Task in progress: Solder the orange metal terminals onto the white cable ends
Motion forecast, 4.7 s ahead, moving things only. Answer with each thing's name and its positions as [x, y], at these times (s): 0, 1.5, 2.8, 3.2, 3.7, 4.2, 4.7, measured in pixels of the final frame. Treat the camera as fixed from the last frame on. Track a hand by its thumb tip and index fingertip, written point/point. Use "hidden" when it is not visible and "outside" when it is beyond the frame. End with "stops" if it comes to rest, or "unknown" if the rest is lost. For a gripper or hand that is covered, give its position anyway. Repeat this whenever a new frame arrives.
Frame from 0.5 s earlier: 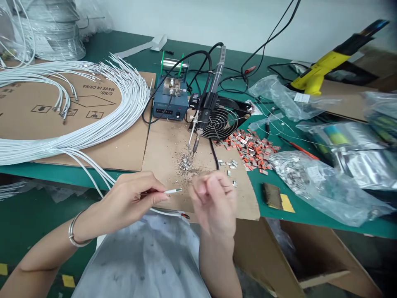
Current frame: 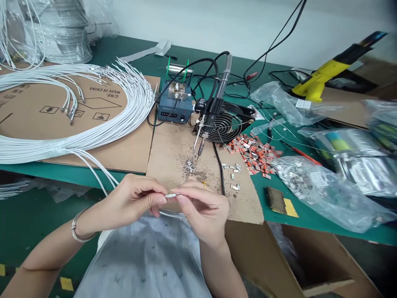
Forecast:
white cable: [169, 196] [177, 191] [174, 183] [128, 164] [125, 152] [131, 149] [135, 148]
orange metal terminal: hidden hidden hidden hidden [242, 152] [200, 162] [202, 160]
left hand: [165, 196]/[167, 208] [174, 193]/[179, 195] [174, 187]/[176, 188] [183, 182]/[182, 187] [196, 164]/[195, 170] [194, 161]/[193, 165] [195, 160]/[198, 163]
right hand: [175, 196]/[170, 192] [181, 189]/[184, 192] [205, 179]/[202, 183] [253, 152]/[248, 153] [243, 155]/[239, 154] [200, 163]/[200, 162] [201, 160]/[201, 158]

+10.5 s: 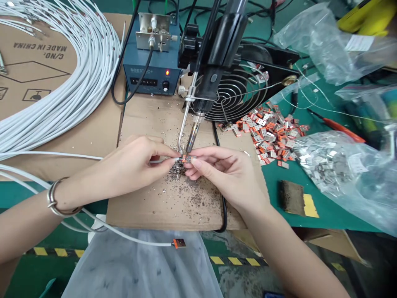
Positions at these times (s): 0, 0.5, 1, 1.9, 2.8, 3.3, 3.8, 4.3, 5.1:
right hand: [188, 161]/[188, 155] [190, 163]/[189, 157] [189, 163]/[188, 158] [180, 165]/[185, 158] [189, 162]/[186, 157] stops

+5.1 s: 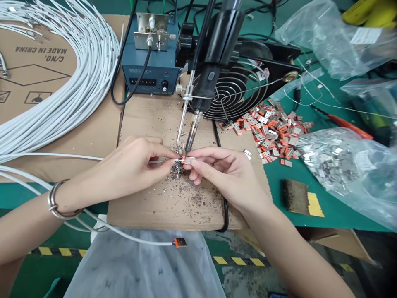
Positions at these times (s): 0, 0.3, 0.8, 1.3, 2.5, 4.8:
white cable: [78, 156] [77, 156] [78, 156] [78, 157] [30, 176] hidden
orange metal terminal: [189, 161] [189, 161] [190, 163] [190, 162] [195, 182] outside
left hand: [172, 163]/[184, 163] [172, 163]/[186, 164] [171, 164]/[186, 164] [171, 164]/[186, 164] [175, 185]/[177, 191] unknown
right hand: [189, 162]/[185, 157] [188, 163]/[185, 158] [189, 166]/[186, 158] [189, 165]/[187, 158] [196, 188]/[193, 180] unknown

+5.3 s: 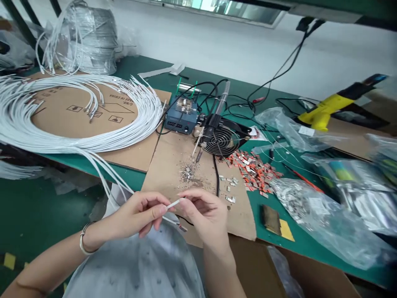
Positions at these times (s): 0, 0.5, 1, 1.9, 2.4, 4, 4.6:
white cable: [172, 205] [112, 229] [78, 265] [153, 220] [169, 213] [159, 186] [161, 186]
left hand: [170, 204]/[173, 213] [109, 235]/[121, 237] [70, 268]/[94, 266] [153, 225]/[156, 227] [169, 219]/[169, 224] [165, 183]/[159, 187] [167, 181]/[161, 186]
right hand: [179, 198]/[176, 197] [132, 211]/[130, 223] [91, 257]/[56, 279] [154, 219]/[156, 225] [171, 212]/[171, 212] unknown

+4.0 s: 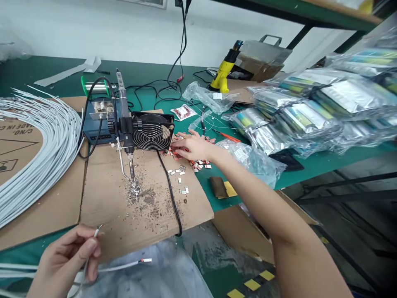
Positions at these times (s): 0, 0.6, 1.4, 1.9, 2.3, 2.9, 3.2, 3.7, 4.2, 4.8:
white cable: [92, 244] [94, 244] [74, 262] [83, 239] [85, 236] [87, 234] stops
orange metal terminal: hidden hidden [164, 176] [138, 185] [138, 184] stops
left hand: [100, 234]/[95, 242] [101, 231]/[99, 239] [120, 207]/[124, 205] [130, 189]/[136, 192] [129, 187]/[137, 189] stops

